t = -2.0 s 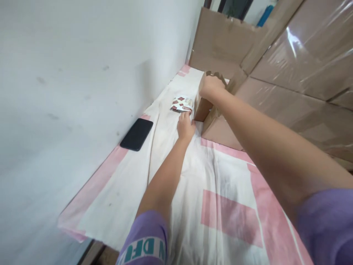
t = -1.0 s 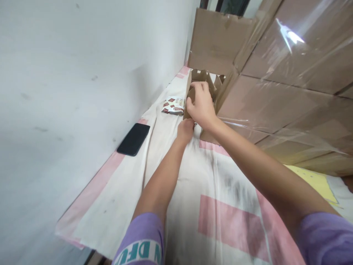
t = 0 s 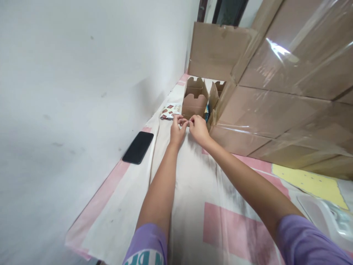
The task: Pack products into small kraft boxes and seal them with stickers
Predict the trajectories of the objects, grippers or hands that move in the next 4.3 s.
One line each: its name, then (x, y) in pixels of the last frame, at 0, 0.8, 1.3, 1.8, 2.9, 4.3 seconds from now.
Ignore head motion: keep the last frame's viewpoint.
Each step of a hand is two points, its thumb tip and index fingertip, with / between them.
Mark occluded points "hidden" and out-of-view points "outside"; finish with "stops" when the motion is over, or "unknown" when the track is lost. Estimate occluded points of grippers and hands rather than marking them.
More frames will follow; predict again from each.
small kraft box: (195, 100) (195, 100) (195, 100) (195, 100) (201, 155) hidden
white patterned snack packet: (170, 112) (170, 112) (170, 112) (170, 112) (161, 145) hidden
left hand: (187, 122)/(183, 117) (187, 123)/(181, 120) (187, 124)/(182, 122) (179, 121)/(176, 118) (154, 160)/(152, 149) unknown
right hand: (190, 121)/(187, 123) outside (344, 197)/(333, 194) (340, 158)/(332, 162) (213, 167)/(211, 172) unknown

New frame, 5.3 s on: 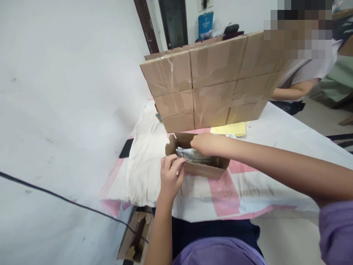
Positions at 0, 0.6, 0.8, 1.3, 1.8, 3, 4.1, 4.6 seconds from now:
white patterned snack packet: (191, 155) (199, 160) (199, 160) hidden hidden hidden hidden hidden
left hand: (180, 164)/(185, 160) (185, 167)/(190, 162) (185, 166)/(189, 160) (175, 158)/(167, 145) (177, 159)/(172, 147) (201, 167)/(199, 149) stops
right hand: (204, 150)/(202, 153) (219, 155)/(222, 141) (214, 156)/(223, 135) (215, 148)/(216, 135) (222, 147)/(217, 148) (239, 142)/(244, 147) (235, 141)/(239, 147) (234, 143)/(239, 147)

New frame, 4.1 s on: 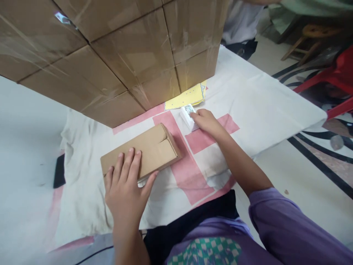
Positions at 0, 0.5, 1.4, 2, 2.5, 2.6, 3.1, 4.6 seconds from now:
right hand: (191, 114)/(197, 120) (191, 116)/(197, 120) (195, 118)/(198, 118) (200, 116)/(205, 112) (202, 121)/(202, 117) (201, 121)/(201, 120) (192, 121)/(196, 130) (197, 127)/(194, 130)

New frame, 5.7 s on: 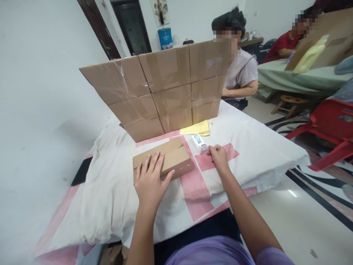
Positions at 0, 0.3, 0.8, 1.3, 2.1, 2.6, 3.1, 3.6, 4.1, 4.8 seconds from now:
piece of clear tape: hidden hidden hidden hidden hidden hidden hidden (176, 197) (166, 210) (145, 190)
left hand: (170, 169)/(163, 154) (170, 169)/(163, 153) (170, 169)/(163, 154) (171, 169)/(163, 154) (158, 179)/(159, 168) (164, 201)/(162, 192) (169, 198)/(167, 189) (174, 204)/(172, 184) (166, 211)/(167, 211) (142, 191)/(145, 195)

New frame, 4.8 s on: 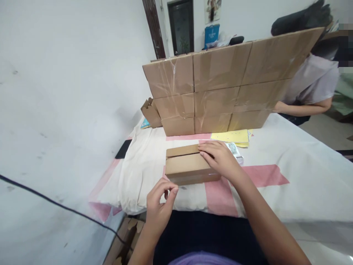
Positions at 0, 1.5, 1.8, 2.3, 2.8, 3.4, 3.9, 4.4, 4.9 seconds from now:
small kraft box: (192, 164) (191, 164) (190, 164) (190, 164) (192, 164) (188, 166) (187, 167) (188, 166) (184, 170)
piece of clear tape: (179, 187) (186, 153) stops
small blue-edged sticker: hidden hidden hidden hidden hidden hidden (251, 133) (230, 137) (222, 159)
left hand: (174, 186)/(177, 191) (186, 152)/(184, 141) (187, 155)/(184, 143) (188, 155)/(184, 142) (185, 151)/(183, 143) (178, 148)/(177, 143) (175, 147)/(172, 142) (172, 152)/(168, 147) (173, 149)/(168, 145)
right hand: (202, 150)/(196, 148) (202, 156)/(196, 151) (202, 155)/(196, 151) (202, 155)/(197, 151) (214, 152)/(208, 148) (249, 135)/(248, 133) (255, 132)/(252, 133) (231, 136)/(231, 138) (223, 160)/(224, 159)

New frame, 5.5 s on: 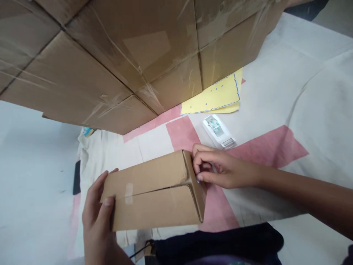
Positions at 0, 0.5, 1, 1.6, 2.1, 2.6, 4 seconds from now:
small kraft box: (154, 191) (152, 191) (152, 190) (154, 190) (152, 192) (148, 190) outside
small blue-edged sticker: (198, 180) (196, 176) (195, 172) (196, 174) (196, 174) hidden hidden
left hand: (113, 189)/(106, 172) (113, 192)/(104, 175) (115, 189)/(107, 173) (112, 191)/(104, 175) (112, 189)/(109, 172) (110, 190)/(114, 170) (77, 187)/(89, 184)
right hand: (197, 178)/(201, 177) (192, 171)/(186, 155) (194, 182)/(185, 154) (197, 184)/(184, 155) (194, 173)/(185, 155) (195, 180)/(184, 150) (244, 37)/outside

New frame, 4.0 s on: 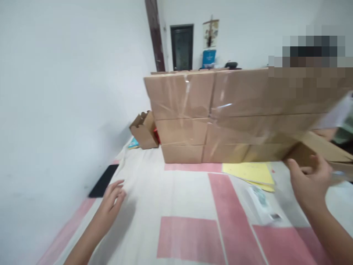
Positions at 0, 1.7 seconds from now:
small kraft box: (145, 131) (116, 194)
right hand: (285, 156)/(309, 147) outside

